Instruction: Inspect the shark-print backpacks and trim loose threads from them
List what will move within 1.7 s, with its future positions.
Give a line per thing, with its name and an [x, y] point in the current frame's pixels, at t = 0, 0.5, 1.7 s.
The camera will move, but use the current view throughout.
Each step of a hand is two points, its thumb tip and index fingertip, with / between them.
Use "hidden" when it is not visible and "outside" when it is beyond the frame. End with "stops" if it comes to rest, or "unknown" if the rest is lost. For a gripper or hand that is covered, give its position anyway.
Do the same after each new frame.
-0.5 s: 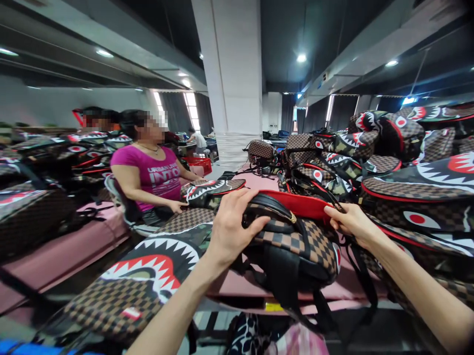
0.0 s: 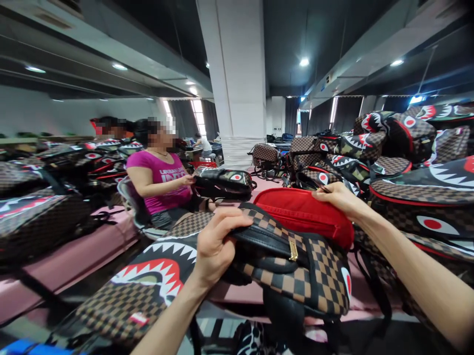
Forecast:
checkered shark-print backpack with red lining: [289, 254] [281, 260] [276, 279]
left hand: [228, 235]/[250, 225] [215, 239]/[227, 239] [225, 243]/[226, 244]
right hand: [309, 196]/[315, 204] [312, 194]/[320, 195] [341, 249]/[349, 257]

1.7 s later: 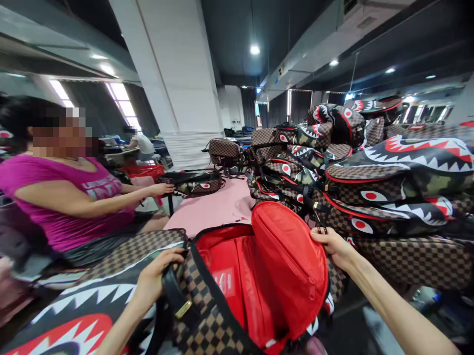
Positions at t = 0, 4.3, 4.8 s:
checkered shark-print backpack with red lining: [248, 286] [272, 334] [264, 303]
left hand: [178, 264]/[180, 264] outside/[206, 346] [226, 348]/[216, 325]
right hand: [307, 236]/[315, 240] [327, 337]/[321, 326] unknown

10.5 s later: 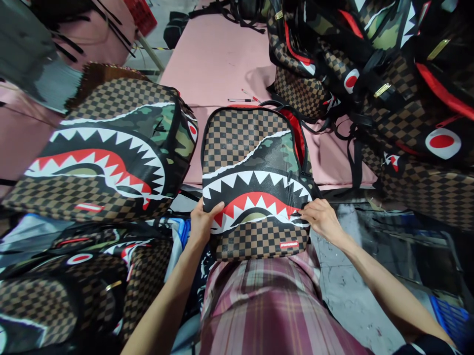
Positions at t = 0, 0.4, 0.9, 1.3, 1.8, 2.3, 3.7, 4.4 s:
small dark thread snips: [297, 212] [296, 210] [295, 211] [296, 210] [297, 210] [313, 215] [310, 239] [311, 240]
right hand: [302, 215]/[298, 215] [301, 216]/[298, 215] [302, 214]/[297, 216] [301, 216]/[299, 215] [301, 215]/[298, 215] [311, 222]/[309, 217] [308, 242]/[307, 242] [312, 242]/[309, 240]

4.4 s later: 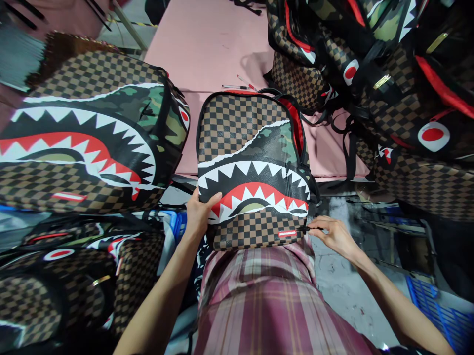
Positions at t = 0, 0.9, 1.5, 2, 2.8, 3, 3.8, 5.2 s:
small dark thread snips: [309, 229] [308, 230] [303, 230] [301, 229] [297, 229] [294, 229] [299, 215] [310, 174]
right hand: [310, 230]/[306, 229] [308, 232]/[305, 230] [303, 231]/[301, 232] [301, 231]/[299, 232] [296, 230]/[294, 233] [293, 230]/[292, 235] [291, 225]/[290, 214] [308, 176]/[305, 170]

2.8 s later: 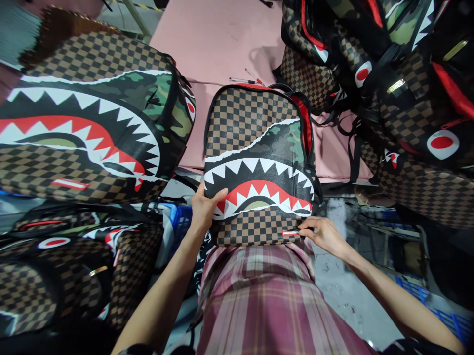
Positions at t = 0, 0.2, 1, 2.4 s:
small dark thread snips: [301, 228] [298, 228] [304, 214] [317, 174]
right hand: [300, 229]/[298, 232] [297, 229]/[296, 234] [296, 224]/[295, 213] [314, 177]/[311, 170]

